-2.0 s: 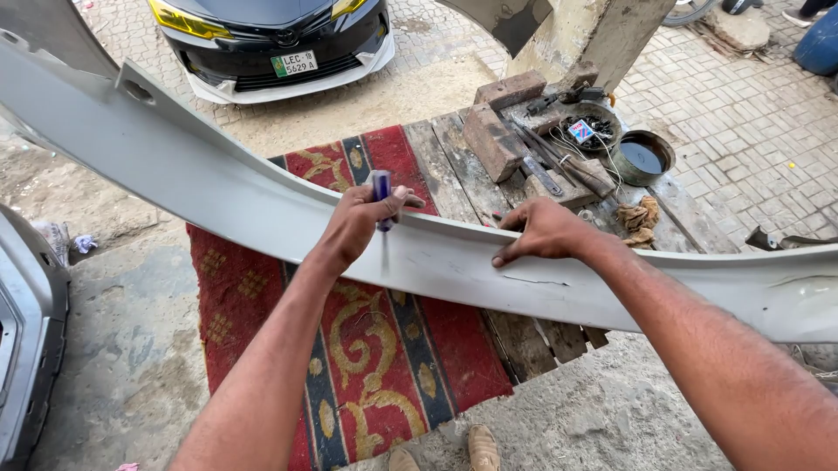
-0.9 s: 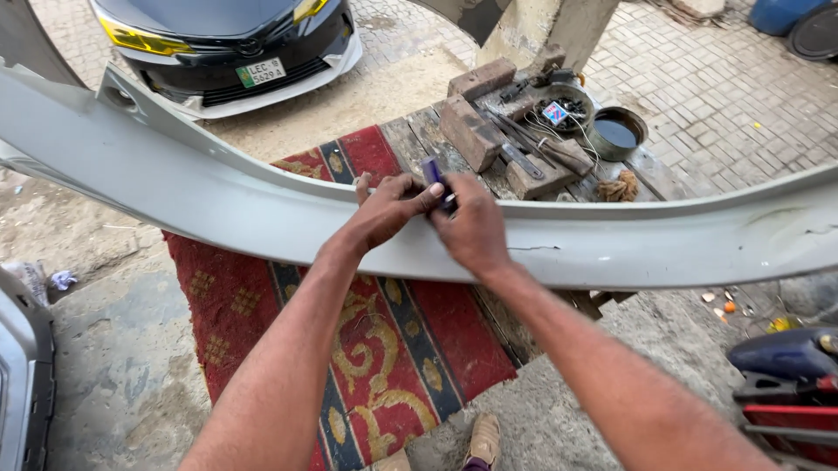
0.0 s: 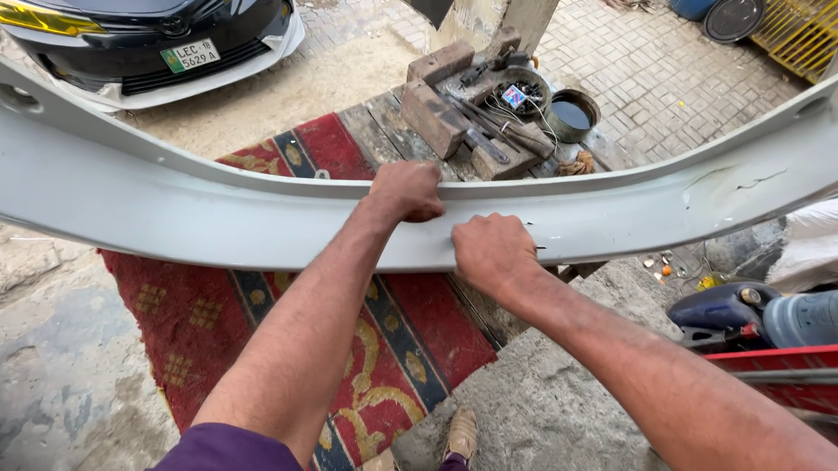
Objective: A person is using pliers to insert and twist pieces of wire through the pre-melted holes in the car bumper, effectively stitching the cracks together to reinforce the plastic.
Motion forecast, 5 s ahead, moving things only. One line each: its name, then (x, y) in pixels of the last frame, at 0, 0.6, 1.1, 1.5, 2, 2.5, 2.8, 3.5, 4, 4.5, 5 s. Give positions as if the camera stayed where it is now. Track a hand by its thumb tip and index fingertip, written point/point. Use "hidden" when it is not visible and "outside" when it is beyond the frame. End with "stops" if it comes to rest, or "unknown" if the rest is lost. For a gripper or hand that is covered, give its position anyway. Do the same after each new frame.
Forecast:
blue-handled screwdriver: (487, 245) (469, 243) (464, 236) (479, 243) (450, 237) (462, 241) (437, 245) (455, 246) (451, 243) (466, 247) (481, 235)
right hand: (466, 242)/(477, 259) (458, 242)/(478, 246) (443, 244)/(452, 248) (469, 245)/(494, 251) (441, 242)/(459, 250) (457, 245)/(480, 250) (433, 261)/(446, 271) (450, 251)/(468, 261) (449, 257)/(462, 261) (462, 256)/(479, 267) (472, 246)/(493, 252)

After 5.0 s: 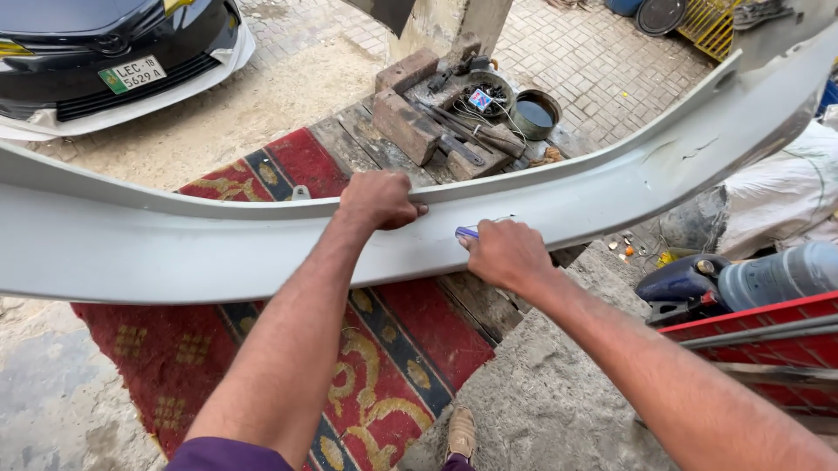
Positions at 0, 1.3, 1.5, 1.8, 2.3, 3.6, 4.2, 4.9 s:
grey plastic car bumper: (409, 243) (385, 241) (380, 243) (381, 238) (379, 239) (421, 241) stops
blue-handled screwdriver: (474, 235) (410, 253) (404, 250) (394, 255) (386, 251) (470, 257) (465, 245) (479, 239)
left hand: (426, 211)/(404, 201) (383, 218)/(355, 203) (381, 217)/(352, 206) (374, 217)/(351, 206) (361, 221)/(353, 207) (466, 211)/(451, 200) (480, 205)/(455, 194) (484, 206)/(466, 191)
right hand: (467, 247)/(486, 251) (409, 266)/(424, 269) (403, 257)/(419, 262) (387, 262)/(411, 270) (381, 256)/(397, 267) (456, 263)/(482, 271) (456, 251)/(472, 263) (467, 248)/(494, 237)

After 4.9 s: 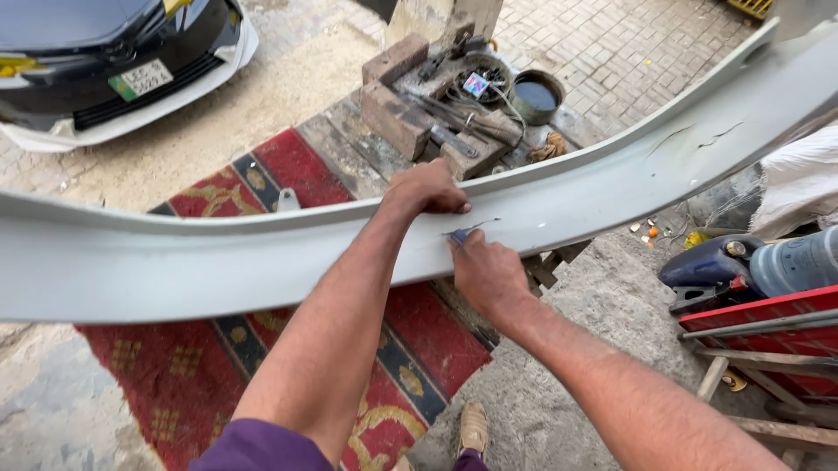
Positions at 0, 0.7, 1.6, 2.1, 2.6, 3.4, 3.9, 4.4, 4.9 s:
blue-handled screwdriver: (462, 241) (496, 235) (506, 234) (520, 246) (510, 245) (520, 256) (480, 240) (509, 252) (511, 248)
left hand: (464, 206)/(448, 189) (477, 209)/(467, 200) (472, 213)/(467, 204) (474, 216)/(470, 204) (476, 221)/(470, 206) (476, 214)/(473, 203) (477, 211)/(473, 206) (481, 220)/(475, 207) (453, 235)/(426, 195)
right hand: (449, 252)/(480, 238) (488, 238)/(508, 249) (496, 238)/(517, 244) (503, 253)/(528, 265) (497, 250)/(525, 265) (507, 262)/(535, 273) (474, 248)/(497, 238) (495, 255)/(520, 271) (491, 257)/(521, 267)

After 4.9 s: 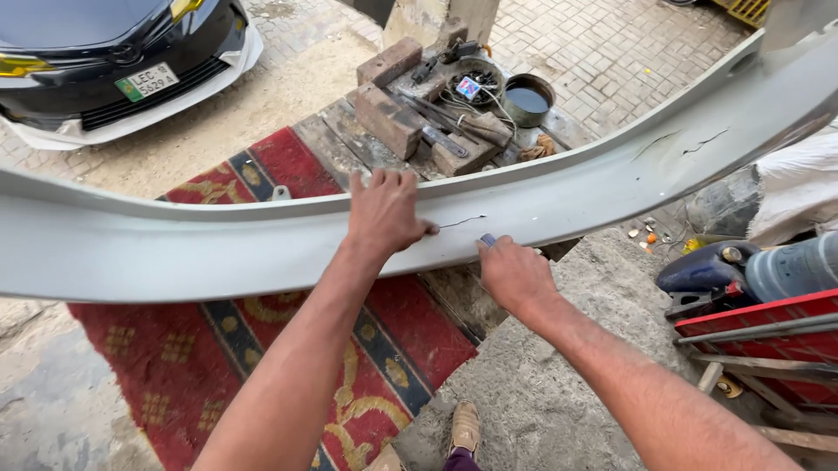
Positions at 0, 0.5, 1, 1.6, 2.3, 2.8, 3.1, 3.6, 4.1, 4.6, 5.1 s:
grey plastic car bumper: (390, 249) (384, 246) (378, 251) (384, 241) (378, 239) (350, 243) (349, 244) (326, 244) (336, 245) stops
blue-handled screwdriver: (491, 243) (435, 184) (425, 193) (425, 186) (417, 190) (399, 215) (392, 214) (394, 212) (396, 213) (395, 212) (351, 237)
left hand: (434, 229)/(408, 190) (409, 248)/(374, 201) (401, 246)/(368, 203) (381, 243)/(347, 203) (366, 252)/(326, 208) (327, 254)/(293, 213) (329, 246)/(289, 213) (218, 258)/(154, 238) (287, 280)/(236, 245) (323, 249)/(282, 198) (319, 261)/(273, 211)
right hand: (471, 252)/(501, 263) (421, 191)/(424, 168) (420, 204)/(423, 193) (409, 224)/(434, 204) (404, 226)/(421, 197) (382, 252)/(397, 196) (378, 247)/(393, 201) (380, 246)/(394, 196) (381, 251)/(398, 198) (380, 253)/(397, 196) (346, 253)/(360, 227)

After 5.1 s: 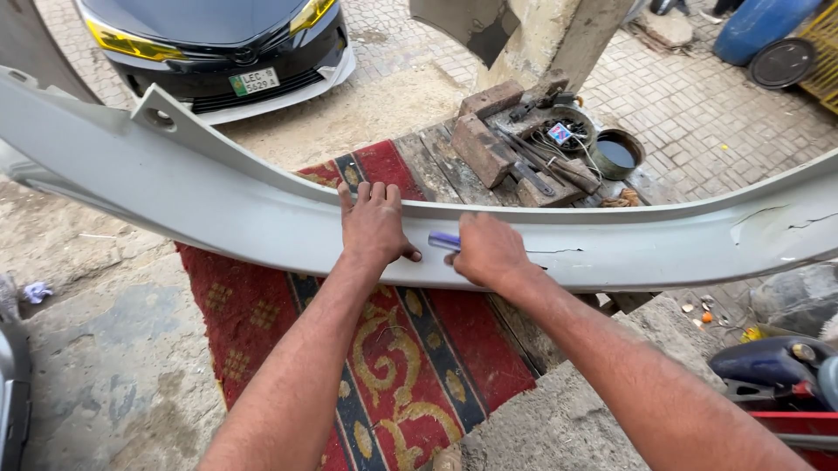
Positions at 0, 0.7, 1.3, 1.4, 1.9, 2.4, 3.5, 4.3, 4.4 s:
blue-handled screwdriver: (460, 245) (431, 246) (448, 253) (440, 255) (441, 253) (442, 259) stops
left hand: (421, 261)/(393, 208) (428, 239)/(406, 212) (426, 246)/(406, 212) (423, 246)/(405, 213) (424, 250)/(404, 212) (420, 246)/(401, 216) (417, 239)/(402, 219) (415, 263)/(404, 215) (414, 266)/(402, 217)
right hand: (453, 258)/(468, 238) (435, 258)/(444, 271) (447, 261)/(458, 276) (435, 264)/(450, 276) (439, 260)/(454, 263) (435, 261)/(440, 273) (427, 256)/(434, 270) (438, 273)/(450, 277) (439, 274)/(450, 277)

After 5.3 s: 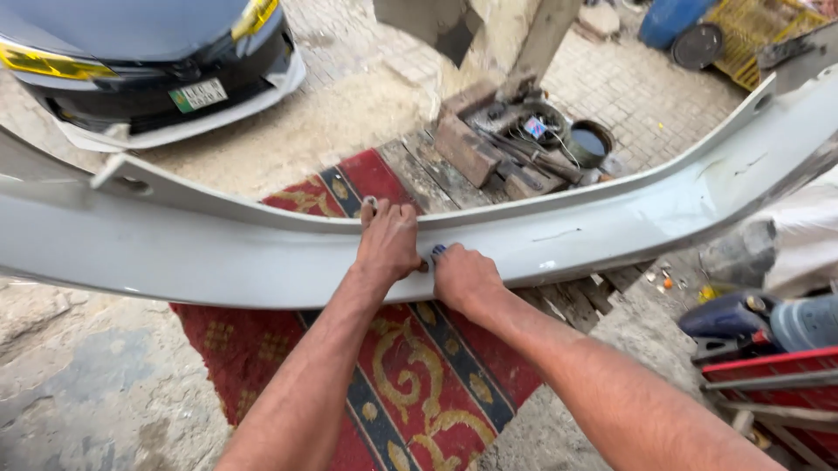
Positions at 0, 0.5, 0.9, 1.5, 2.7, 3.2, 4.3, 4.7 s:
blue-handled screwdriver: (444, 255) (449, 269) (443, 266) (433, 262) (471, 261) (471, 259) (543, 224) (540, 209)
left hand: (426, 269)/(404, 225) (424, 274)/(402, 218) (416, 271)/(393, 222) (403, 254)/(396, 226) (413, 270)/(397, 220) (420, 266)/(397, 219) (420, 273)/(404, 220) (445, 255)/(410, 192)
right hand: (443, 262)/(450, 275) (438, 274)/(459, 284) (437, 269)/(455, 280) (432, 270)/(445, 275) (468, 268)/(480, 276) (467, 272)/(478, 280) (527, 227)/(543, 224) (534, 217)/(537, 208)

